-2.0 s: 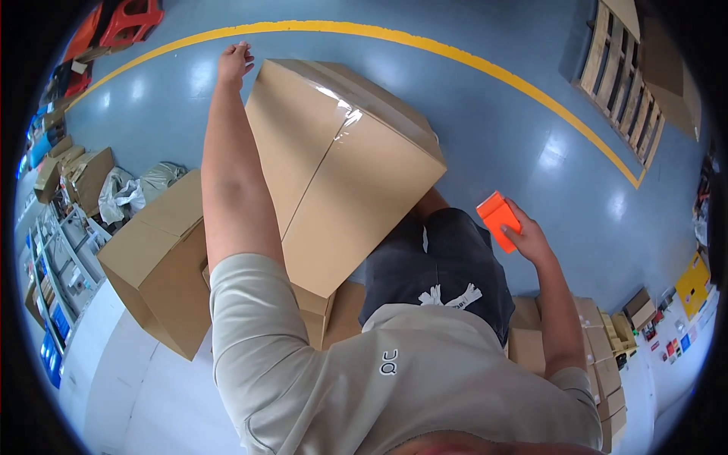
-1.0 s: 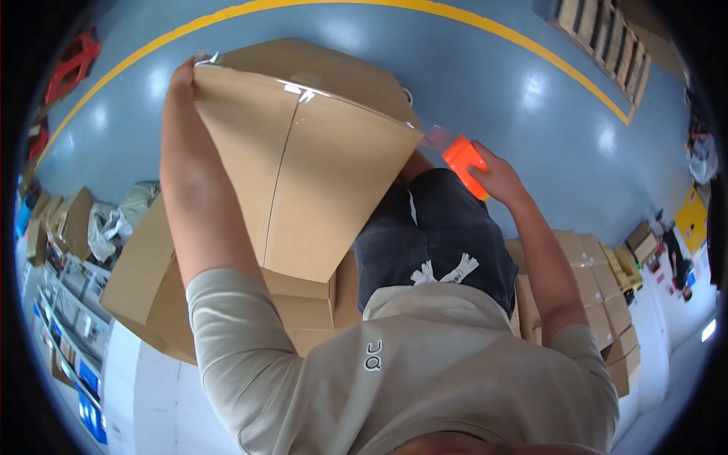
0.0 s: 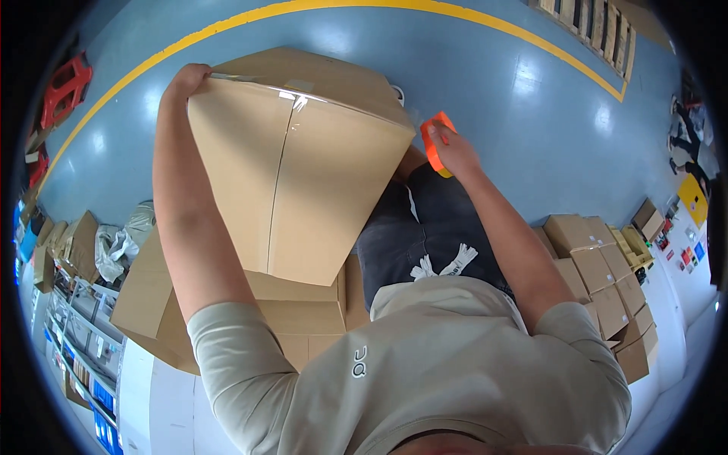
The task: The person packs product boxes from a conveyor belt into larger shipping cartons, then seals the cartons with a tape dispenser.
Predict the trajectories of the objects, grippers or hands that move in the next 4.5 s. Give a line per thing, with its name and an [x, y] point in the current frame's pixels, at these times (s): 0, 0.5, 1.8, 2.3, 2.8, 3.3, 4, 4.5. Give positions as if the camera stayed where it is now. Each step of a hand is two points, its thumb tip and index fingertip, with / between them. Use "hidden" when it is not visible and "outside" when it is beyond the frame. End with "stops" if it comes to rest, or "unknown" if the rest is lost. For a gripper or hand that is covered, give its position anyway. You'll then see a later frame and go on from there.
large brown cardboard carton: [296, 154] [299, 165] [262, 171] [295, 351] stops
orange tape dispenser: [439, 143] [421, 140] [408, 123] [381, 331] [445, 267] [482, 196] [455, 191] [448, 188]
left hand: [208, 71]/[208, 79] [312, 89]/[293, 77] [329, 218]/[332, 216] [344, 315]/[346, 304] [306, 329]/[308, 322] [257, 240]/[260, 238] [263, 221]/[267, 217] [275, 223]/[273, 229]
right hand: [431, 134]/[433, 120] [404, 125]/[406, 131] [408, 125]/[394, 81] [401, 334]/[357, 322] [459, 274]/[433, 247] [482, 198]/[472, 172] [448, 193]/[448, 171] [437, 185]/[439, 168]

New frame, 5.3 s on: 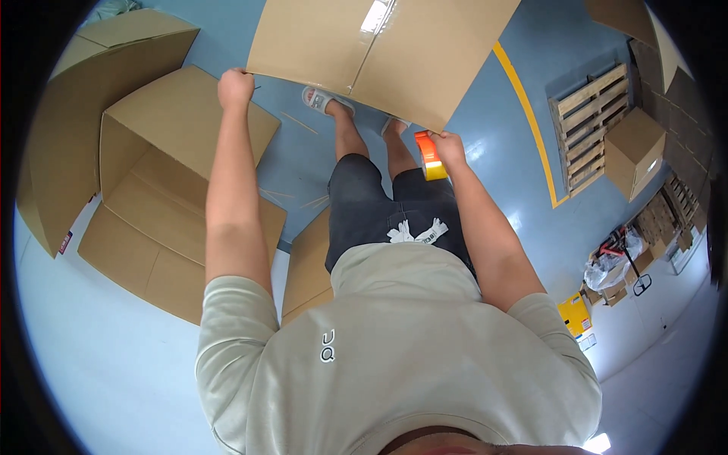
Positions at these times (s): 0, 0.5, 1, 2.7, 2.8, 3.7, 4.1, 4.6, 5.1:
large brown cardboard carton: [373, 51] outside outside [144, 447] [134, 412] [116, 259] stops
orange tape dispenser: [431, 155] [399, 125] [497, 75] hidden hidden [137, 32] outside hidden hidden
left hand: [249, 71]/[244, 73] [310, 42]/[293, 45] [368, 63]/[377, 78] [266, 408]/[234, 391] [270, 386]/[245, 367] [262, 270]/[263, 258] [209, 166]/[220, 148] outside unknown
right hand: [427, 129]/[426, 135] [424, 101]/[397, 106] [501, 62]/[487, 54] unknown

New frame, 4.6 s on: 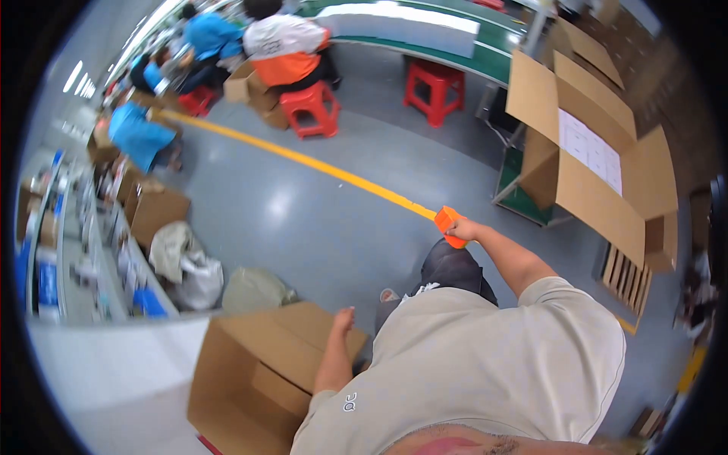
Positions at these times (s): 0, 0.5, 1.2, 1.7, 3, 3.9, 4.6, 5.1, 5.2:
orange tape dispenser: [452, 226] [447, 133] [512, 52] [520, 88] hidden hidden hidden [508, 63] [508, 63]
row of five white product boxes: [430, 31] [430, 31] [430, 31] [430, 31] [451, 21] [573, 97] [565, 122] stops
left hand: [352, 307]/[353, 314] [337, 211]/[338, 217] [402, 30]/[398, 31] [408, 27]/[399, 21] [405, 20]/[404, 28] [566, 59]/[570, 69] [560, 95]/[560, 92] [488, 38]/[488, 38] [455, 26]/[453, 26]
right hand: [445, 234]/[445, 234] [447, 143]/[439, 142] [505, 51]/[504, 51] [506, 82]/[508, 85] [497, 24]/[501, 36] [577, 156]/[577, 171] [583, 163]/[580, 182] [586, 172]/[581, 186] [593, 151]/[596, 161]

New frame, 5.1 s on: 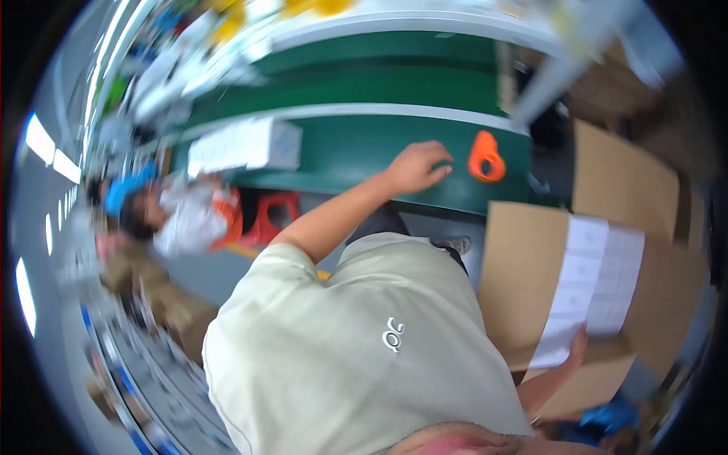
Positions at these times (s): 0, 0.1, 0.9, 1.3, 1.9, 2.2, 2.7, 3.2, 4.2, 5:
row of five white product boxes: [248, 146] [248, 146] [248, 146] [244, 154] [257, 153] [320, 138] [361, 145] [413, 149] [615, 298] [608, 279]
left hand: [444, 172]/[444, 160] [374, 143]/[370, 135] [225, 156]/[213, 157] [216, 156]/[209, 157] [224, 153]/[213, 157] [270, 147]/[259, 145] [292, 145]/[304, 147] [248, 124]/[276, 114] [626, 219]/[614, 209] [532, 249]/[553, 240]
right hand: [585, 318]/[579, 317] [601, 299]/[604, 297] [275, 161]/[299, 155] [273, 156]/[290, 155] [293, 152]/[307, 153] [386, 123]/[400, 135] [436, 118]/[451, 124] [525, 234]/[545, 219] [600, 348]/[588, 352] [588, 311]/[596, 322]

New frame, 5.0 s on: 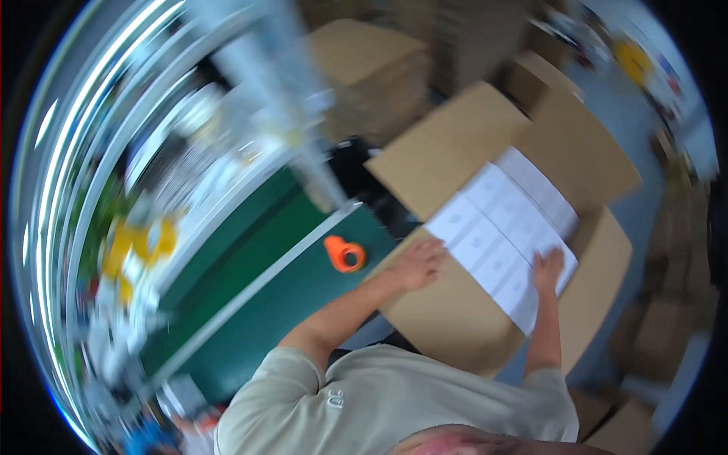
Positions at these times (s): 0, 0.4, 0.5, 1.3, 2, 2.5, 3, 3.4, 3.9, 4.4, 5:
row of five white product boxes: [519, 222] [507, 203] [507, 203] [507, 203] hidden hidden hidden hidden hidden hidden hidden
pair of white product boxes: hidden [181, 406] [181, 406] [181, 406] [181, 406] [181, 406] [187, 380] [199, 366] [249, 321] stops
left hand: [437, 277]/[446, 254] [360, 346]/[354, 341] [350, 368]/[346, 364] [350, 420]/[351, 420] [329, 412]/[330, 413] [249, 374]/[249, 372] [184, 368]/[185, 372] [207, 358]/[217, 360] [266, 324]/[268, 307] [276, 326]/[274, 310] [277, 328]/[274, 314]
right hand: [539, 254]/[555, 249] [504, 236]/[518, 233] [494, 221]/[510, 221] [306, 357]/[306, 349] outside [154, 434]/outside [237, 373]/[247, 373] [248, 334]/[253, 327] [282, 290]/[286, 264] [253, 295]/[257, 285] [251, 295]/[256, 287]

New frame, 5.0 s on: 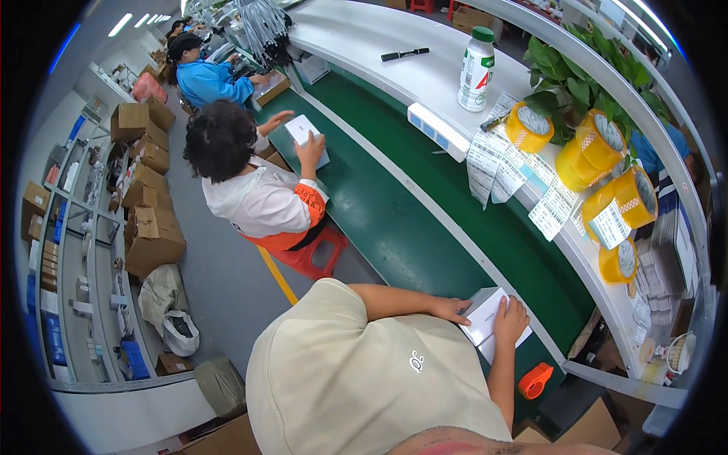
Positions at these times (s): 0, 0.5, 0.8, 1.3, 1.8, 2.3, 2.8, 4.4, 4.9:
single white product box: [306, 139] [306, 139] [306, 139] [385, 181] [469, 293] [466, 298] [467, 301] [469, 300] [467, 292]
left hand: [467, 326]/[469, 302] [467, 325]/[466, 305] [469, 285]/[462, 271] [395, 191]/[384, 156] [481, 305]/[486, 270] [498, 301]/[503, 281] [496, 301]/[498, 286] [485, 291]/[490, 270] [433, 219]/[429, 210]

